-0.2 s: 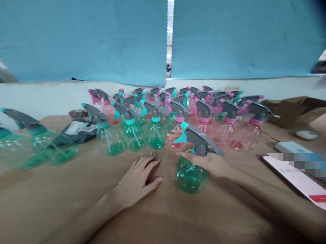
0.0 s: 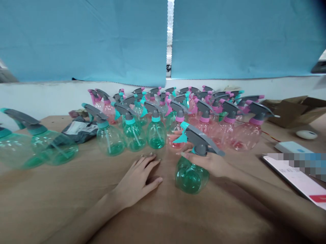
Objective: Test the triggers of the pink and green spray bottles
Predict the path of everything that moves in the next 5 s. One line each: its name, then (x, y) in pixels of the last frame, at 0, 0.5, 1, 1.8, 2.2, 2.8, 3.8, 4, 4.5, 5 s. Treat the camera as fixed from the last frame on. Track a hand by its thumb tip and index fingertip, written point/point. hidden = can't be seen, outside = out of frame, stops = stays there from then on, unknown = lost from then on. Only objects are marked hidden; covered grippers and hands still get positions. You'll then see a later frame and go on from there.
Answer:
green spray bottle with grey and teal trigger: (194, 164) (194, 165) (194, 164) (193, 164) (193, 164) (193, 164) (110, 188) (73, 178) (79, 151) (82, 145)
left hand: (161, 179)/(161, 161) (161, 179)/(161, 162) (161, 179)/(161, 161) (161, 179)/(161, 161) (161, 179)/(161, 161) (165, 178)/(166, 162) (114, 204)/(105, 175) (70, 192)/(59, 169) (78, 160)/(70, 147) (82, 150)/(70, 142)
right hand: (182, 154)/(181, 153) (185, 155)/(183, 159) (184, 155)/(181, 159) (182, 154)/(179, 153) (182, 153)/(178, 153) (181, 150)/(178, 146) (81, 195)/(98, 169) (66, 162)/(94, 144) (93, 147)/(114, 126) (95, 143)/(113, 131)

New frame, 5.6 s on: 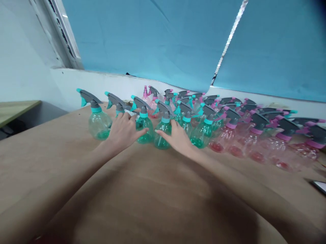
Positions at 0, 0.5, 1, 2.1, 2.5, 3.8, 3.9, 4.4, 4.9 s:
green spray bottle with grey and teal trigger: (164, 129) (181, 152) (248, 178) (256, 161) (262, 163) (257, 162) (256, 162) (254, 161) (265, 159)
left hand: (147, 129)/(137, 118) (184, 173)/(172, 144) (251, 207)/(232, 168) (221, 183)/(220, 159) (221, 181)/(219, 161) stops
right hand: (158, 131)/(168, 123) (176, 161)/(185, 143) (251, 171)/(245, 149) (249, 150)/(244, 146) (257, 152)/(254, 149) (249, 146)/(240, 135) (248, 146)/(240, 133) (243, 152)/(235, 136) (258, 152)/(245, 131)

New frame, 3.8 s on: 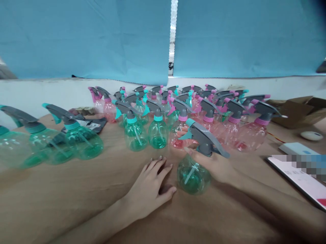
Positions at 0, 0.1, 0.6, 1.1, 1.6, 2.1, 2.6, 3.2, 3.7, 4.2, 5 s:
right hand: (187, 149)/(179, 135) (186, 148)/(180, 133) (183, 156)/(176, 138) (187, 158)/(176, 132) (193, 155)/(179, 137) (194, 156)/(193, 156) (192, 155)/(188, 155) (194, 154)/(187, 151) (187, 147)/(188, 153) (185, 150)/(181, 147) (185, 149)/(184, 150)

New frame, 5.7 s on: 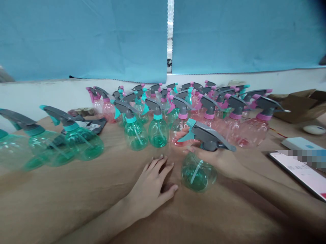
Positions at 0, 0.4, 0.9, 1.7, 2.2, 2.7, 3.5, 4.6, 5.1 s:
right hand: (187, 147)/(184, 149) (187, 146)/(185, 146) (188, 147)/(188, 148) (188, 147)/(191, 147) (187, 143)/(184, 141) (184, 149)/(178, 139) (185, 147)/(181, 145) (188, 150)/(178, 145) unknown

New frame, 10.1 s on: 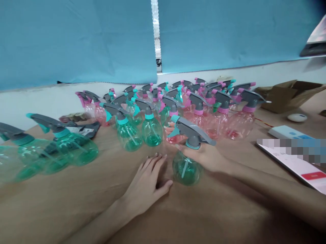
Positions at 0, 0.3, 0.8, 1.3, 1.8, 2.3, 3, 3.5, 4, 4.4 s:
green spray bottle with grey and teal trigger: (188, 157) (185, 158) (165, 168) (103, 170) (101, 147) (104, 139) stops
green spray bottle with grey and teal trigger: (128, 131) (128, 131) (128, 131) (128, 131) (128, 131) (128, 134) (124, 142) (124, 151) (153, 164) (175, 164)
left hand: (169, 181)/(168, 158) (171, 183)/(169, 158) (171, 189)/(158, 157) (110, 184)/(96, 159) (102, 156)/(86, 137) (105, 147)/(86, 132) (102, 152)/(81, 134) (125, 173)/(113, 155) (155, 195)/(144, 173) (178, 195)/(165, 173)
right hand: (181, 147)/(179, 150) (175, 147)/(173, 148) (145, 160)/(145, 144) (94, 185)/(102, 149) (107, 121)/(117, 104) (115, 117)/(123, 113) (109, 123)/(122, 125) (108, 134)/(127, 138) (128, 172)/(134, 153) (156, 167)/(159, 134)

